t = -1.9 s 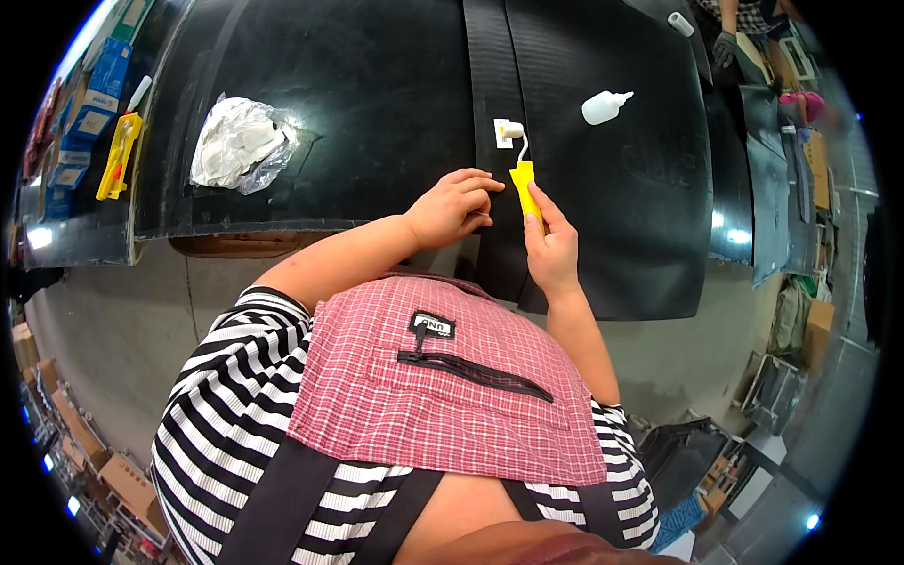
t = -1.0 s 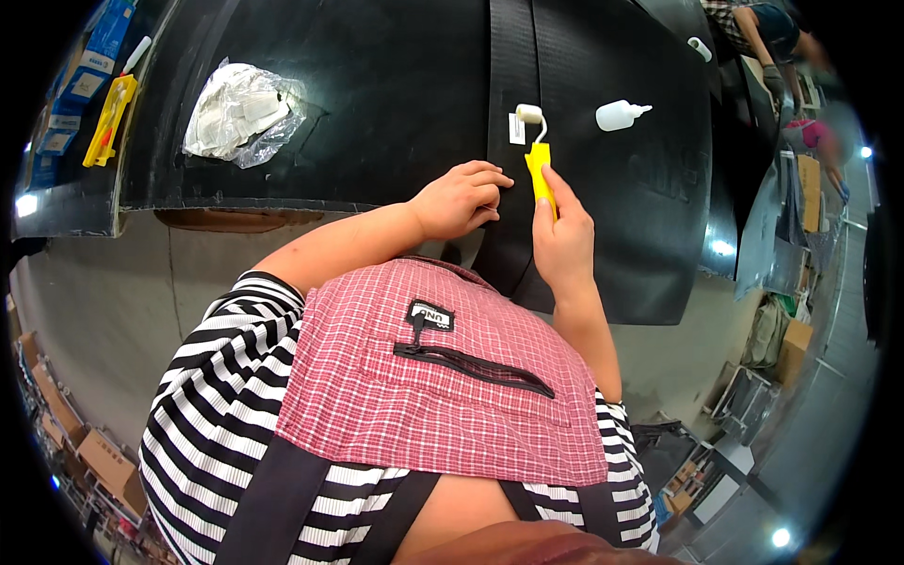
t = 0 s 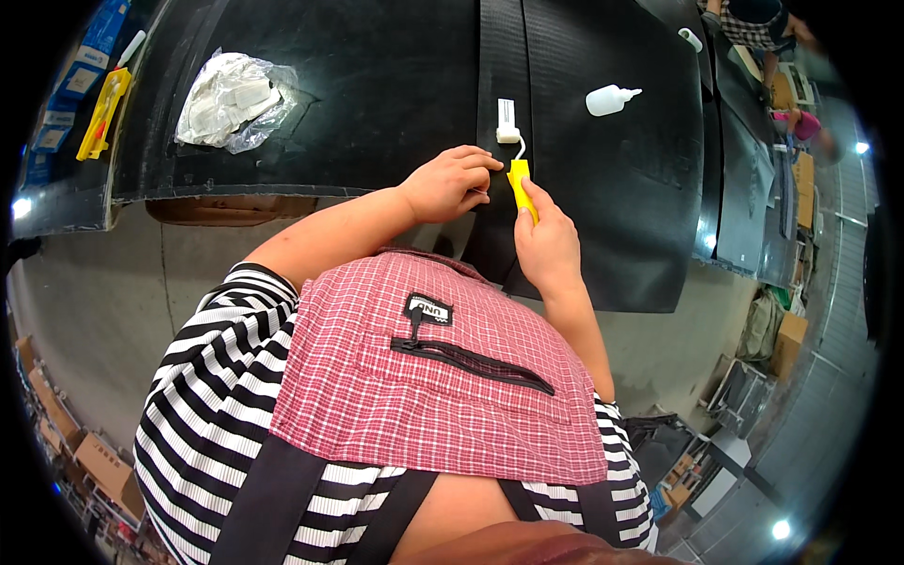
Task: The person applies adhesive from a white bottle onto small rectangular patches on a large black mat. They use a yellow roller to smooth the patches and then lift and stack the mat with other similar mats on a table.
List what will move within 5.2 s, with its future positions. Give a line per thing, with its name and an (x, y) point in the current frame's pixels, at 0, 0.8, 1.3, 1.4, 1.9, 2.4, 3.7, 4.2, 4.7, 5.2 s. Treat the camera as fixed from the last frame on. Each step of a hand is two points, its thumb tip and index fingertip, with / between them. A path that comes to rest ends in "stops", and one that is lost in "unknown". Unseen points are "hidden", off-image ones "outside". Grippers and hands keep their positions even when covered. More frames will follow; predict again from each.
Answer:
yellow-handled roller: (518, 174) (515, 148) (517, 160) (515, 153) (533, 138) (515, 162) (433, 118) (385, 108) stops
white adhesive bottle: (609, 100) (609, 100) (609, 100) (609, 100) (609, 100) (609, 100) (609, 100) (606, 120) (588, 113) (590, 116)
left hand: (484, 197)/(480, 189) (483, 198)/(478, 190) (485, 198)/(478, 191) (484, 198)/(478, 191) (484, 197)/(478, 190) (484, 196)/(478, 191) (461, 159)/(451, 158) (420, 139)/(410, 142) stops
right hand: (525, 207)/(528, 181) (519, 181)/(523, 155) (520, 197)/(525, 167) (518, 189)/(523, 161) (538, 176)/(543, 146) (516, 200)/(522, 170) (596, 138)/(627, 134) (610, 124)/(604, 112) (571, 115)/(576, 110) (574, 109)/(570, 109)

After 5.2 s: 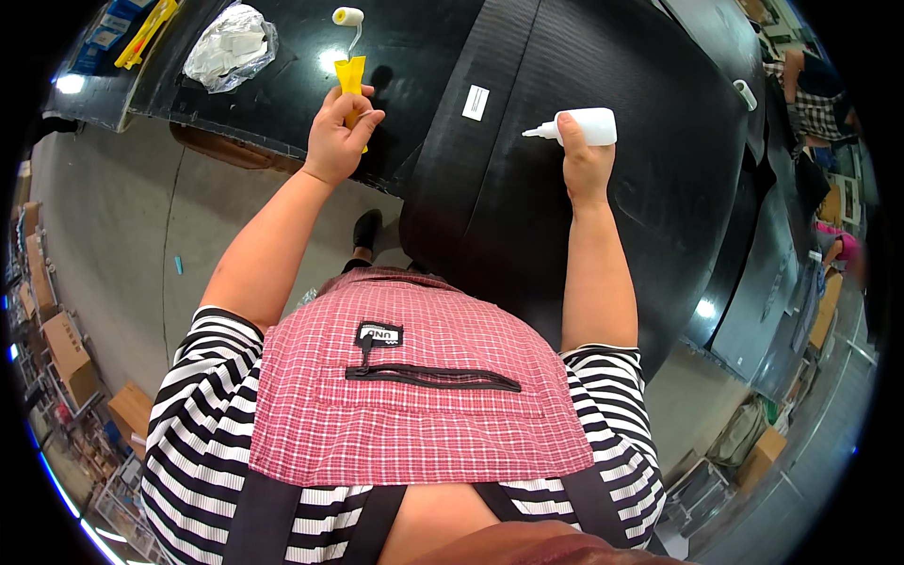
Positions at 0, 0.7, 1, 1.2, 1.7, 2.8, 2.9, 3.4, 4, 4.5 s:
right hand: (563, 115)/(562, 117) (564, 108)/(560, 112) (561, 115)/(557, 120) (559, 121)/(555, 124) (581, 116)/(576, 118) (573, 127)/(567, 128) (565, 125)/(561, 129) (582, 122)/(574, 122) (577, 111)/(573, 112) (572, 114)/(568, 116)

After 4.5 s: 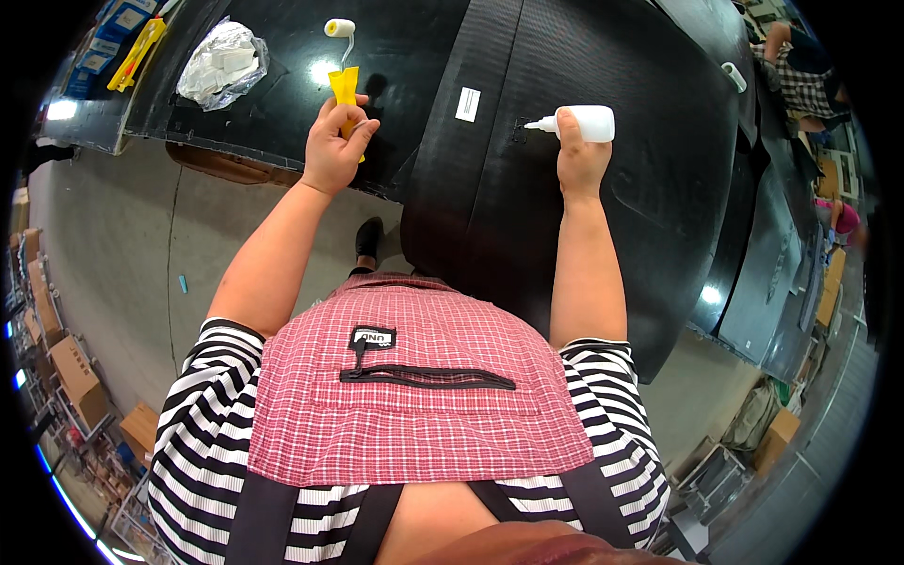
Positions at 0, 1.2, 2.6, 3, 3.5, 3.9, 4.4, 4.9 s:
yellow-handled roller: (343, 83) (272, 139) (438, 157) (392, 119) (392, 119) (393, 120) (433, 126) (528, 193)
white adhesive bottle: (579, 123) (341, 51) (334, 54) stops
small white rectangular patch: hidden hidden (489, 203) (518, 133) stops
left hand: (376, 123)/(363, 123) (308, 168)/(303, 171) (461, 218)/(474, 215) (418, 162)/(429, 156) (419, 162)/(429, 157) (420, 163)/(430, 158) (445, 180)/(449, 162) (484, 217)/(502, 195)
right hand: (564, 111)/(561, 113) (359, 46)/(332, 61) (497, 188)/(499, 188) (531, 126)/(536, 128) (529, 119)/(535, 122) (524, 123)/(533, 122) (535, 155)/(542, 154) (516, 238)/(536, 196)

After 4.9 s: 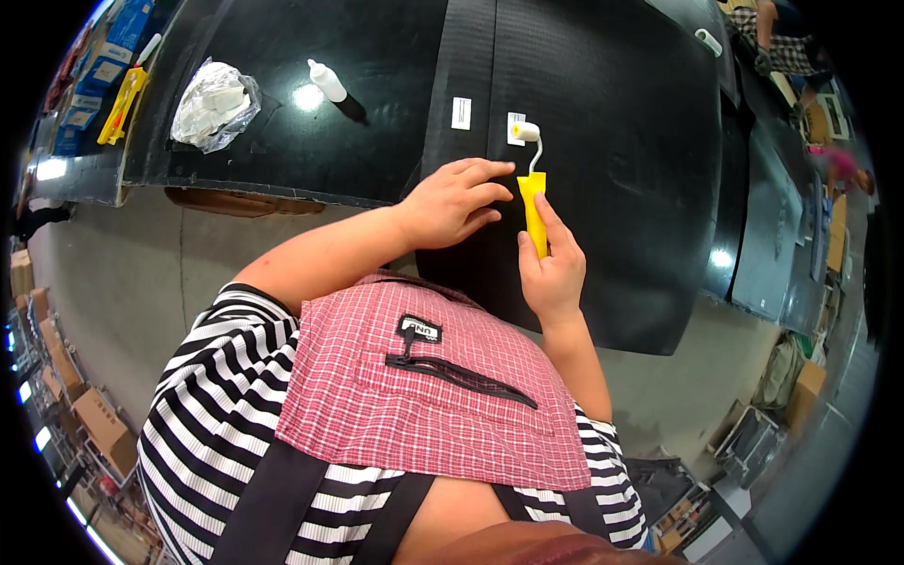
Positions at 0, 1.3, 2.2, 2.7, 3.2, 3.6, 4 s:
yellow-handled roller: (533, 191) (528, 158) (526, 196) (546, 183) (528, 168) (530, 153) (540, 172)
right hand: (527, 235)/(541, 193) (528, 195)/(535, 163) (521, 240)/(533, 200) (544, 226)/(554, 187) (529, 212)/(539, 174) (533, 186)/(540, 153) (540, 213)/(551, 176)

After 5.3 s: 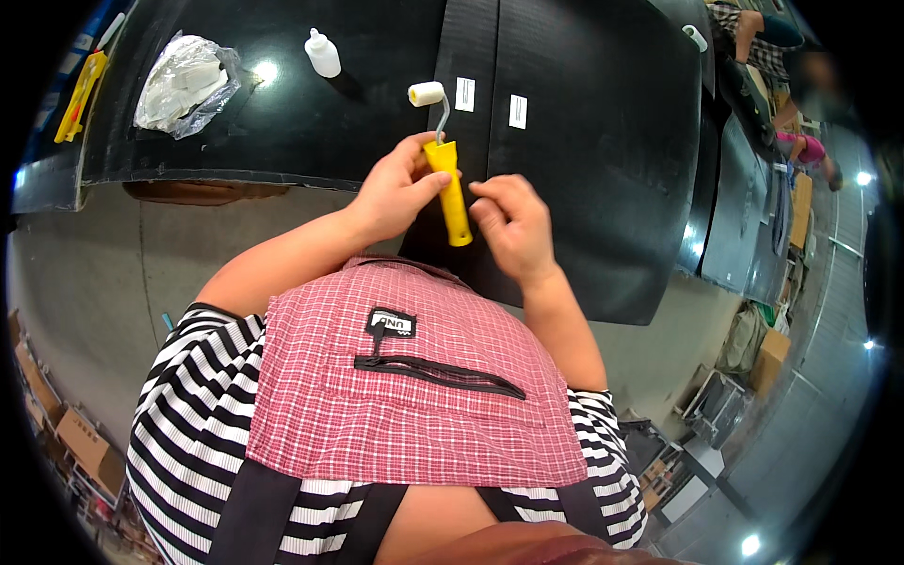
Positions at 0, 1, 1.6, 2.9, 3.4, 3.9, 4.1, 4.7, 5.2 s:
yellow-handled roller: (442, 160) (400, 157) (386, 113) (346, 95) stops
large black embossed mat: (573, 148) (573, 148) (573, 148) (578, 146) (592, 141) (546, 116) (527, 112) (520, 109) (592, 124)
small white roll: (695, 38) (695, 38) (695, 38) (695, 38) (695, 38) (693, 34) (674, 18) (709, 85) (722, 93)
left hand: (446, 177)/(444, 141) (408, 175)/(411, 136) (395, 119)/(377, 90) (414, 235)/(399, 205) (429, 235)/(413, 200) (399, 247)/(372, 218) (396, 262)/(367, 237) (386, 258)/(359, 237) (396, 244)/(374, 217)
right hand: (477, 202)/(480, 186) (542, 108)/(529, 100) (532, 188)/(535, 160) (665, 230)/(668, 227) (677, 209)/(682, 204) (696, 46)/(691, 29) (680, 25)/(672, 4) (693, 79)/(708, 88) (677, 180)/(676, 164)

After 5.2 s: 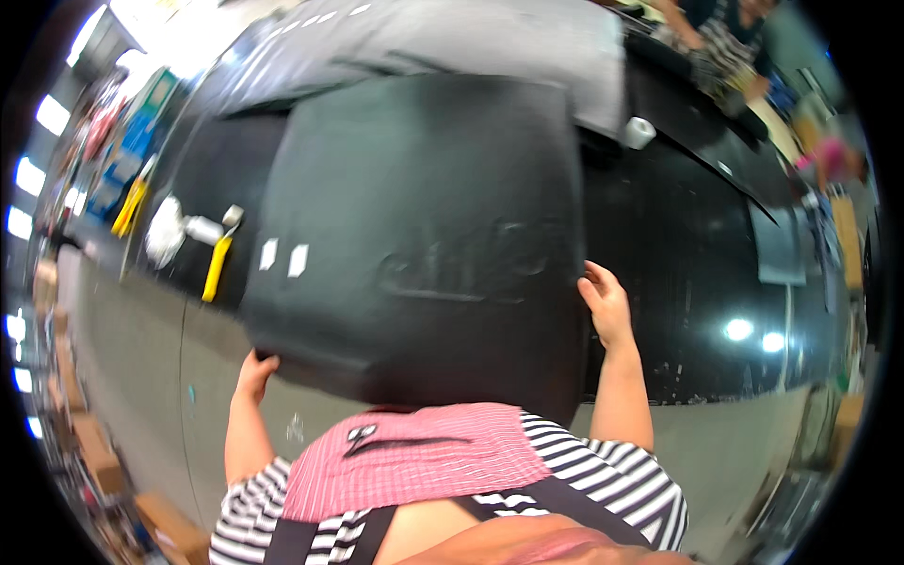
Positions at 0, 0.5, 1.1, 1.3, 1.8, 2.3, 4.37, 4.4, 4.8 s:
small white rectangular patch: (298, 260) (282, 269) (259, 300) (235, 315) (201, 15) outside hidden hidden hidden
large black embossed mat: (421, 247) (394, 290) (387, 308) (375, 325) (396, 102) (450, 37) hidden hidden hidden
left hand: (276, 362)/(274, 341) (277, 360)/(284, 332) (260, 374)/(261, 353) (245, 389)/(244, 366) (147, 169)/(157, 144) (342, 31)/(312, 17) outside outside outside
right hand: (581, 282)/(587, 261) (576, 281)/(579, 269) (587, 326)/(597, 299) (600, 357)/(615, 328) (725, 128)/(731, 110) (551, 31)/(566, 10) outside outside outside

